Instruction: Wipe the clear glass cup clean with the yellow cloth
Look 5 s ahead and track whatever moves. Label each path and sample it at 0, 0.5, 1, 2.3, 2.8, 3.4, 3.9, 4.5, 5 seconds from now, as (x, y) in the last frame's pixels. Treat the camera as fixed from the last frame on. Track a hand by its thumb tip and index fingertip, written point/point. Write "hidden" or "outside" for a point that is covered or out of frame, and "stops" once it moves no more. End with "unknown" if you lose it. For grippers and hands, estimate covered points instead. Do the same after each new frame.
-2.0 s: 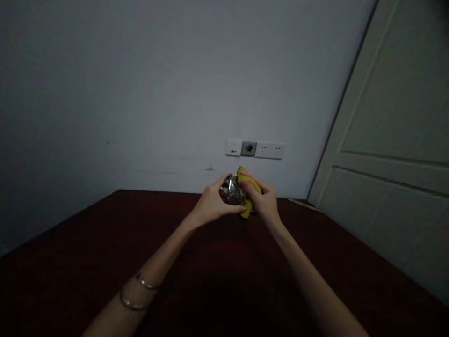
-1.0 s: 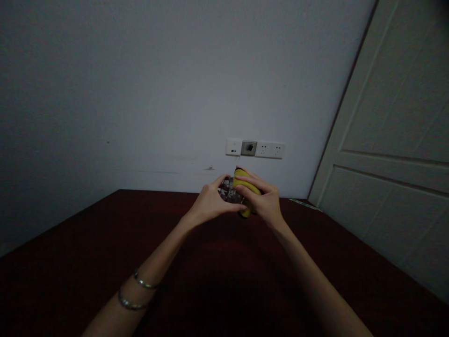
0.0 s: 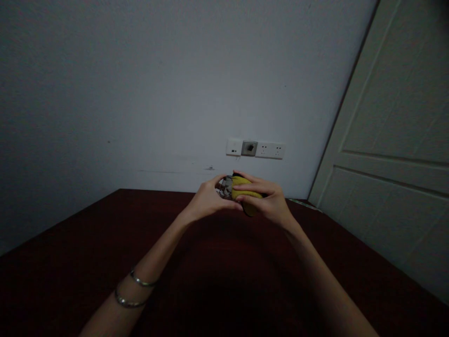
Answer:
left hand: (240, 208)/(233, 176) (243, 209)/(238, 180) (241, 204)/(238, 185) (237, 213)/(233, 182) (242, 217)/(236, 177) (245, 212)/(236, 176) (245, 216)/(238, 172) (242, 212)/(239, 176) (244, 210)/(240, 182)
right hand: (237, 198)/(235, 187) (230, 202)/(226, 191) (242, 212)/(240, 169) (231, 188)/(236, 169) (244, 180)/(239, 169) (247, 175)/(242, 168) (251, 172)/(243, 170) (238, 185)/(234, 177) (235, 188)/(231, 180)

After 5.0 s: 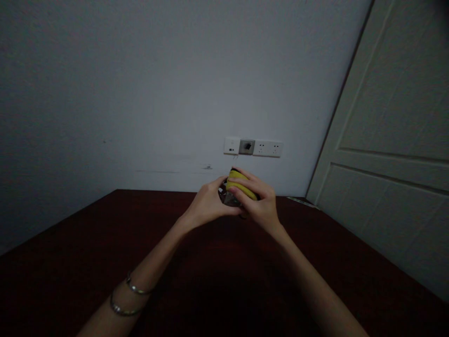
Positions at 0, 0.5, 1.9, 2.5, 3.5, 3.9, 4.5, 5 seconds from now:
clear glass cup: (228, 194) (221, 188) (223, 185) (227, 190) (227, 188) (230, 190) (224, 188) (231, 190)
left hand: (242, 211)/(237, 183) (239, 205)/(235, 184) (241, 201)/(233, 183) (244, 207)/(234, 182) (244, 205)/(233, 182) (246, 205)/(240, 186) (241, 197)/(237, 195) (232, 225)/(229, 175)
right hand: (231, 190)/(228, 181) (228, 194)/(225, 184) (235, 192)/(234, 182) (238, 185)/(237, 177) (236, 186)/(232, 178) (246, 195)/(236, 173) (224, 218)/(232, 171) (227, 205)/(239, 166)

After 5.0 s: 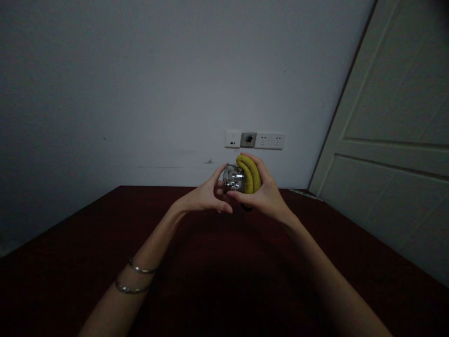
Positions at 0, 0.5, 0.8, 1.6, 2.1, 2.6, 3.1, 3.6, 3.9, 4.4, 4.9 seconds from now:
clear glass cup: (233, 179) (231, 180) (231, 181) (225, 178) (223, 178) (228, 179) (230, 182) (226, 186) (235, 186) (224, 176) (223, 177)
yellow cloth: (249, 176) (247, 178) (247, 182) (242, 175) (239, 175) (246, 177) (246, 177) (239, 175) (248, 185) (243, 173) (240, 177)
left hand: (235, 213)/(231, 165) (241, 207)/(235, 159) (241, 207)/(235, 164) (242, 201)/(233, 164) (240, 199)/(231, 165) (243, 202)/(233, 165) (242, 204)/(237, 167) (239, 201)/(238, 171) (243, 208)/(239, 170) (244, 194)/(236, 169) (241, 194)/(235, 169)
right hand: (230, 194)/(241, 154) (231, 177)/(236, 162) (244, 165)/(236, 161) (236, 178)/(231, 168) (232, 186)/(227, 173) (239, 176)/(235, 167) (236, 178)/(234, 168) (230, 181)/(226, 171) (241, 166)/(236, 166) (234, 181)/(230, 171) (233, 182)/(229, 174)

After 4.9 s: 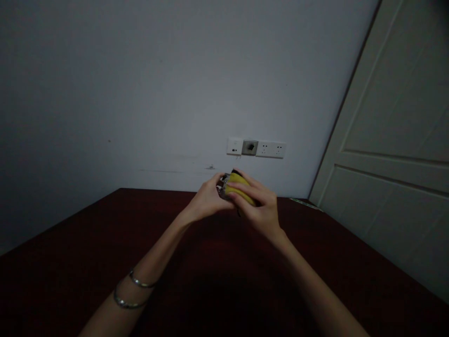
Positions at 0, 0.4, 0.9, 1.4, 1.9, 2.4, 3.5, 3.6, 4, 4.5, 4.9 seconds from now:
clear glass cup: (223, 186) (232, 193) (231, 193) (232, 194) (227, 190) (227, 190) (231, 188) (229, 188) (229, 188) (230, 189) (227, 187)
yellow cloth: (239, 188) (245, 190) (246, 190) (249, 190) (247, 190) (245, 189) (248, 188) (244, 191) (247, 190) (249, 189) (244, 188)
left hand: (240, 204)/(235, 179) (243, 210)/(235, 181) (244, 213)/(238, 182) (247, 214)/(241, 178) (239, 202)/(239, 182) (242, 193)/(238, 181) (240, 213)/(232, 174) (239, 211)/(231, 174) (243, 211)/(235, 177) (242, 210)/(235, 175) (239, 206)/(231, 174)
right hand: (232, 193)/(229, 185) (237, 184)/(234, 177) (238, 184)/(236, 177) (241, 181)/(237, 177) (230, 220)/(237, 171) (229, 209)/(237, 170) (243, 181)/(241, 172) (247, 182)/(241, 174) (245, 181)/(241, 176) (242, 185)/(240, 178) (236, 187)/(235, 181)

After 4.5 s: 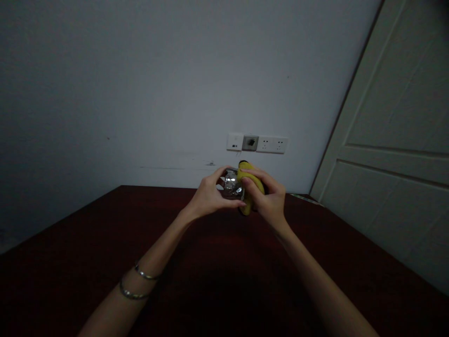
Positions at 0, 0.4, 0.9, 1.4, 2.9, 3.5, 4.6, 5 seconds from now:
yellow cloth: (250, 184) (245, 183) (249, 185) (249, 185) (241, 185) (246, 184) (252, 182) (252, 181)
left hand: (244, 205)/(236, 170) (240, 201)/(232, 169) (242, 205)/(235, 169) (242, 208)/(237, 168) (239, 203)/(240, 180) (242, 206)/(239, 174) (247, 206)/(237, 171) (246, 201)/(235, 169)
right hand: (243, 180)/(242, 173) (238, 182)/(236, 176) (242, 181)/(241, 175) (241, 183)/(240, 176) (233, 187)/(228, 181) (238, 179)/(235, 175) (242, 180)/(238, 173) (245, 180)/(243, 170)

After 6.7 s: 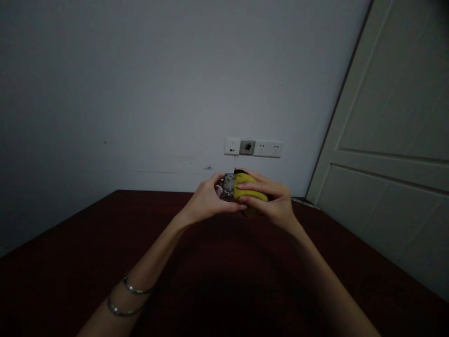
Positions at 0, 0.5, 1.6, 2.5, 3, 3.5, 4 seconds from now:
yellow cloth: (248, 189) (243, 188) (236, 189) (246, 188) (244, 190) (244, 186) (247, 187)
left hand: (245, 208)/(235, 181) (243, 207)/(233, 182) (239, 205)/(234, 184) (240, 199)/(236, 179) (235, 217)/(232, 173) (241, 217)/(231, 176) (244, 216)/(233, 174)
right hand: (241, 199)/(238, 188) (234, 198)/(232, 186) (228, 198)/(222, 188) (228, 208)/(238, 169) (230, 191)/(235, 174) (236, 191)/(233, 177) (245, 179)/(238, 176)

